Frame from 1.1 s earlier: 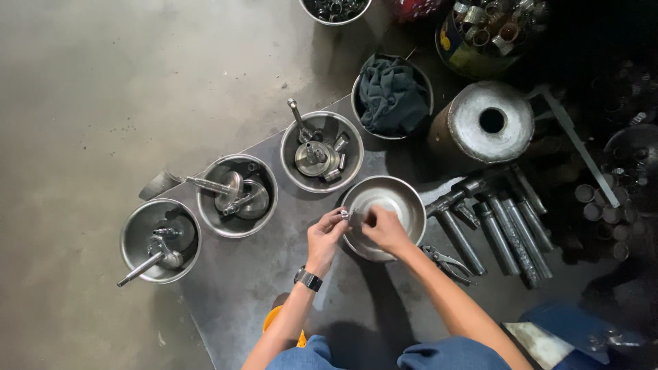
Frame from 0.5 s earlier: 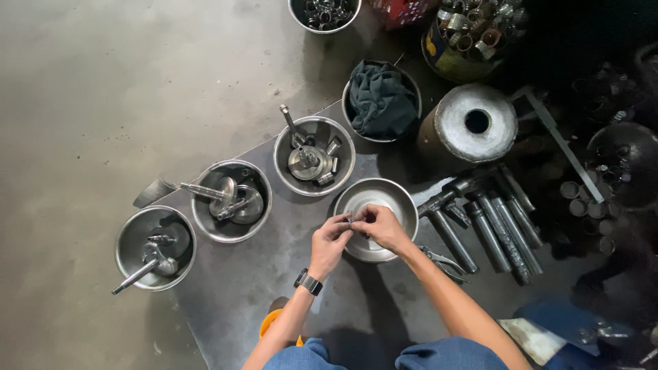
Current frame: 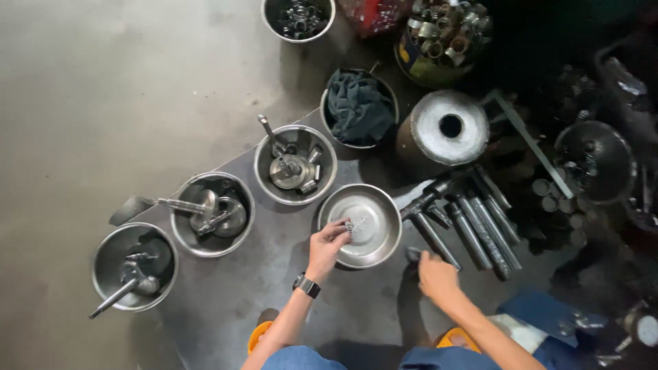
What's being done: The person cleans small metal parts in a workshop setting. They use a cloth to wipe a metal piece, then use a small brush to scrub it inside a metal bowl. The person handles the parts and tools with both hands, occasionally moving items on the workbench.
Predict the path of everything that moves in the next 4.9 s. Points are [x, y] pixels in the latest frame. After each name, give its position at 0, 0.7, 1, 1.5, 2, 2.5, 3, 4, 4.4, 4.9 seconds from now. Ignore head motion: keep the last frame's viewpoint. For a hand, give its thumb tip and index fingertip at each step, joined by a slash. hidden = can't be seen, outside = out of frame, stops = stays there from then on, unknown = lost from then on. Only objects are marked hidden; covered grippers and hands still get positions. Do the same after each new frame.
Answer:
small metal bearing: [347, 225] [341, 223] [342, 224] [337, 220] [336, 223] [317, 210] hidden hidden hidden hidden
metal pliers: [422, 257] [365, 235] [364, 233] [359, 232] [363, 228] [426, 263] [424, 257] [433, 270] stops
shallow steel bowl: [360, 226] [360, 226] [360, 226] [360, 226] [360, 226] [360, 226] [360, 226] [376, 199] [409, 252] [367, 229]
left hand: [346, 234]/[349, 227] [336, 224]/[342, 220] [338, 226]/[342, 224] [334, 222]/[337, 220] [330, 219]/[333, 216] [316, 214]/[317, 213] [305, 201]/[301, 198] [331, 228]/[331, 227] [344, 251]/[348, 228] [323, 244]/[327, 243]
right hand: [424, 275]/[430, 261] [365, 243]/[373, 235] [365, 240]/[374, 233] [361, 239]/[370, 235] [365, 237]/[370, 220] [424, 264]/[431, 259] [421, 262]/[425, 251] [385, 223]/[360, 226] [391, 236]/[374, 228] [576, 225]/[572, 219]

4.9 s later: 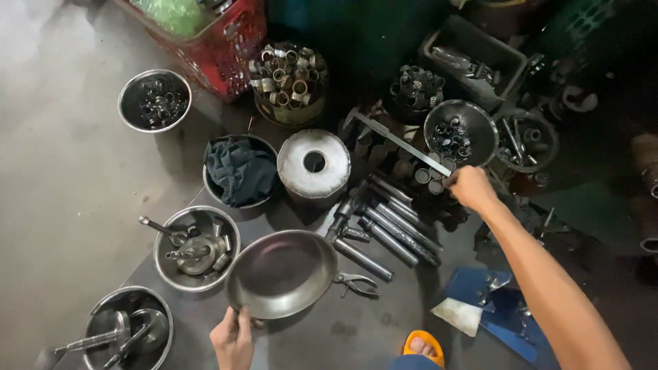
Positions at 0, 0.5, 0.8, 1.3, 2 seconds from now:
shallow steel bowl: [282, 273] [276, 277] [278, 277] [252, 252] [280, 71]
left hand: [245, 309]/[250, 305] [242, 313]/[247, 306] [244, 312]/[248, 305] [212, 293]/[209, 288] [238, 107]/[229, 70]
right hand: [449, 188]/[445, 184] [458, 193]/[451, 187] [455, 193]/[449, 188] [430, 165]/[437, 167] [306, 70]/[326, 50]

